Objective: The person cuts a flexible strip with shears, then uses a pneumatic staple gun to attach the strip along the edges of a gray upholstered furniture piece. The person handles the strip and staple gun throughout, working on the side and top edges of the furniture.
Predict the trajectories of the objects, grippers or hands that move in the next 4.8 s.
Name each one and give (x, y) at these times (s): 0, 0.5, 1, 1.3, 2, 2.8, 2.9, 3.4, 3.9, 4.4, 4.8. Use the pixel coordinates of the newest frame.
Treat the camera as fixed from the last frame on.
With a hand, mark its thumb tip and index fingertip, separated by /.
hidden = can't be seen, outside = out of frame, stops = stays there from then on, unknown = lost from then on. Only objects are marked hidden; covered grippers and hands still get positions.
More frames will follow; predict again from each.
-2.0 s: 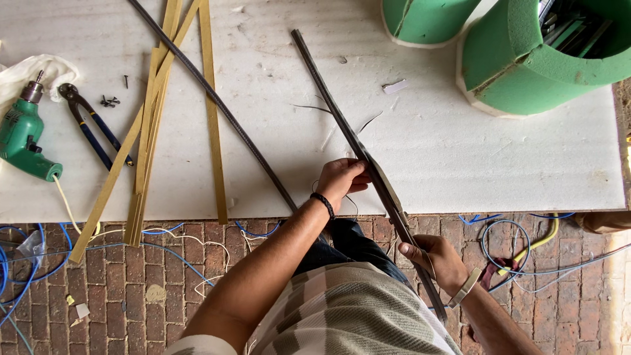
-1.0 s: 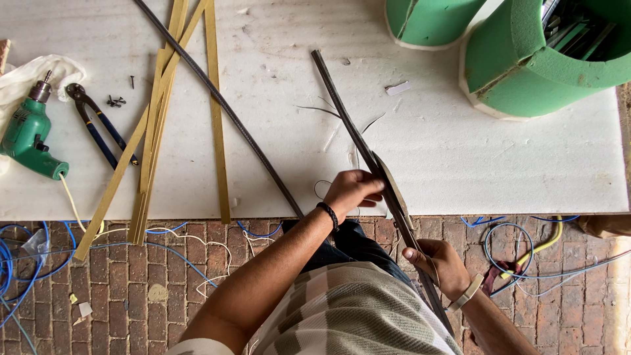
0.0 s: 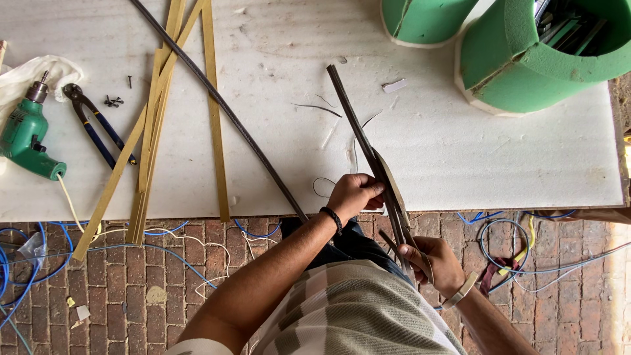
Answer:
large metal shears: (399, 209) (396, 202) (398, 203) (400, 202) (401, 202) (403, 201) (404, 199) (405, 199) (406, 201) (402, 196) (399, 195)
left hand: (382, 188)/(383, 192) (370, 163)/(373, 165) (376, 171)/(379, 173) (379, 172)/(380, 177) (383, 167)/(386, 170) (376, 152)/(379, 155) (377, 153)/(381, 155) (384, 161)/(387, 164) (388, 168)/(389, 171) (380, 155)/(383, 157) (381, 161)/(384, 164)
right hand: (402, 248)/(404, 259) (399, 242)/(397, 246) (398, 241)/(398, 249) (397, 241)/(401, 250) (398, 241)/(401, 251) (397, 237)/(402, 249) (398, 237)/(401, 247) (399, 240)/(401, 248) (398, 239)/(403, 250) (396, 239)/(397, 245) (394, 237)/(395, 244)

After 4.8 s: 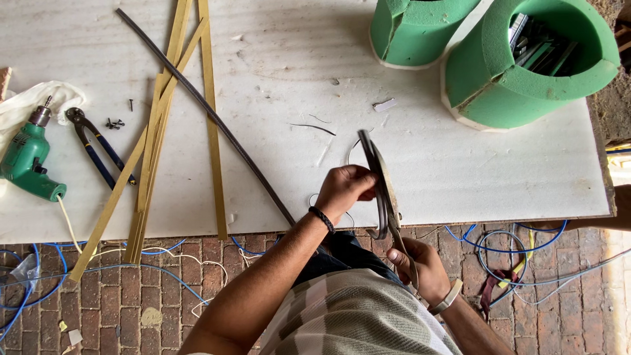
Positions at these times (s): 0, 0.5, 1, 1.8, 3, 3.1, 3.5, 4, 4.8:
large metal shears: (392, 210) (397, 211) (395, 210) (375, 157) (356, 139) (356, 139) (356, 139) (356, 139) hidden
long gray flexible trim strip: (382, 212) (386, 211) (384, 211) (319, 186) (245, 143) (257, 143) (239, 172) (194, 231) outside
gray flexible trim strip: (211, 113) (211, 113) (211, 113) (211, 113) (175, 85) (174, 81) (155, 101) (25, 279) outside
left hand: (374, 177)/(377, 179) (370, 157)/(373, 159) (376, 172)/(379, 175) (295, 126)/(299, 137) (209, 105)/(212, 99) (218, 115)/(216, 111) (212, 135)/(218, 132) (61, 292)/(52, 285) outside
right hand: (389, 252)/(391, 259) (392, 248)/(398, 261) (390, 249)/(393, 256) (364, 182)/(366, 195) (269, 175)/(278, 174) (265, 176)/(273, 177) (242, 190)/(252, 194) (256, 205)/(256, 207) (82, 352)/(81, 347)

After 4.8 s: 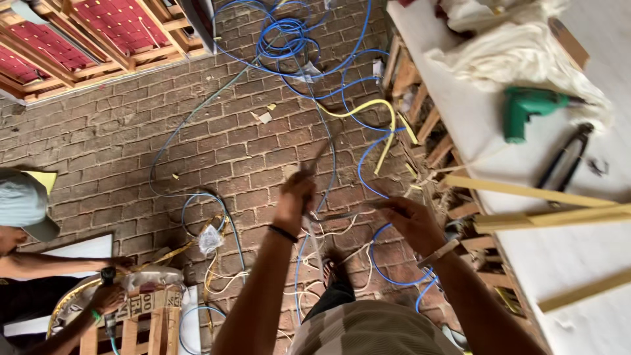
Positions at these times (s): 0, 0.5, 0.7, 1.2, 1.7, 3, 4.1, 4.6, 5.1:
long gray flexible trim strip: (330, 215) (296, 134) (280, 92) (246, 5) outside outside outside outside outside
gray flexible trim strip: (314, 168) (274, 119) (248, 82) (225, 29) outside outside outside outside outside
left hand: (311, 180)/(313, 176) (285, 128)/(284, 126) (256, 89)/(256, 90) (232, 28)/(234, 31) outside outside outside outside outside
right hand: (384, 212)/(380, 205) (311, 136)/(310, 132) (307, 92)/(305, 88) outside outside outside outside outside unknown

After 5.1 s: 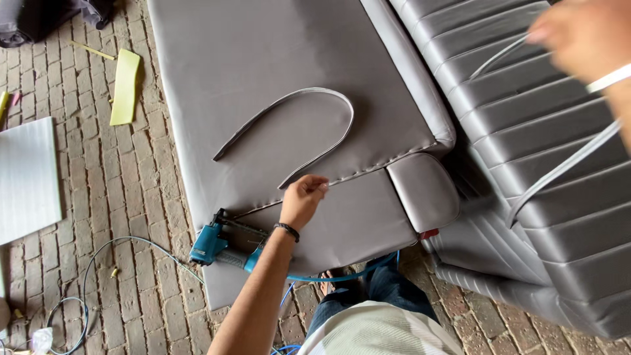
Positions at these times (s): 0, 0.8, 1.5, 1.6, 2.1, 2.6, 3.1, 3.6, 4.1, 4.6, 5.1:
long gray flexible trim strip: (488, 130) (546, 127) (555, 130) (559, 129) (495, 107) (533, 117) (537, 154) (474, 170) (473, 173) (479, 169) (484, 154)
blue pneumatic staple gun: (225, 247) (248, 239) (354, 179) (354, 179) (354, 179) (375, 168) (458, 139) (444, 136) (441, 135) (443, 133) (442, 130)
left hand: (326, 185)/(327, 181) (263, 245)/(261, 244) (394, 184)/(385, 173) (421, 158)/(416, 146) (409, 138)/(410, 138) (435, 141)/(437, 141) (439, 147)/(443, 149) (440, 151)/(443, 150) (443, 154)/(445, 153) (441, 149)/(445, 148) (442, 150)/(448, 147)

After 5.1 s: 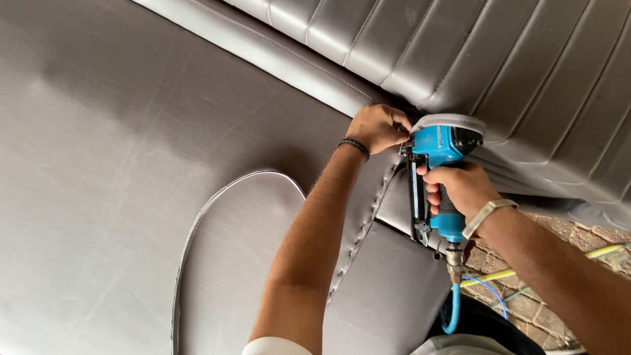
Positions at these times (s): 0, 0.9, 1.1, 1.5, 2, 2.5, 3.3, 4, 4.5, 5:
long gray flexible trim strip: (458, 120) (455, 126) (451, 127) (458, 112) (411, 128) (406, 132) (400, 260) (372, 353) outside outside
blue pneumatic staple gun: (439, 176) (453, 172) (451, 172) (456, 167) (458, 162) (463, 162) (552, 243) outside outside outside
left hand: (407, 141)/(410, 131) (410, 138)/(411, 131) (410, 138)/(412, 129) (410, 140)/(412, 131) (406, 125)/(407, 119) (400, 119)/(403, 113) (372, 243)/(370, 250) outside outside outside
right hand: (425, 178)/(418, 173) (442, 181)/(428, 172) (438, 181)/(428, 175) (443, 177)/(431, 174) (450, 182)/(436, 173) (450, 183)/(449, 180) (502, 235)/(491, 227) (435, 325)/(411, 310) outside outside

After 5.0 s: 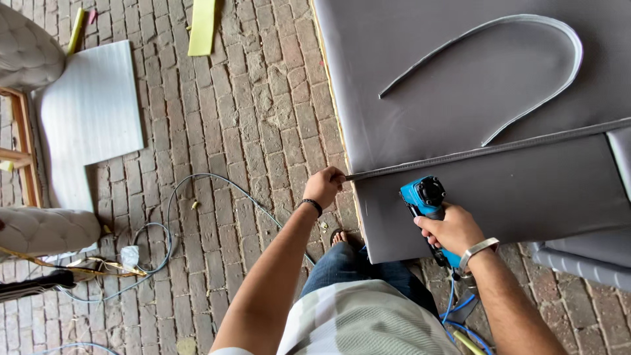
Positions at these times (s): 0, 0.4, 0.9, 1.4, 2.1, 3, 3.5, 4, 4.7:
long gray flexible trim strip: (488, 150) (492, 145) (461, 146) (446, 152) (432, 160) (419, 166) stops
blue pneumatic staple gun: (430, 212) (421, 209) (393, 213) (391, 206) (321, 198) (318, 195) (321, 192) (318, 197) (302, 212)
left hand: (341, 177)/(342, 178) (343, 182)/(347, 182) (343, 185)/(344, 188) (345, 179)/(345, 184) (353, 182)/(357, 186) (300, 171)/(304, 175) (287, 175)/(288, 178) (290, 173)/(292, 177) (352, 175)/(353, 183)
right hand: (416, 219)/(423, 224) (406, 225)/(415, 224) (379, 229)/(404, 210) (377, 224)/(402, 201) (308, 198)/(332, 198) (314, 189)/(331, 197) (316, 188)/(333, 194) (313, 189)/(330, 198) (294, 207)/(312, 214)

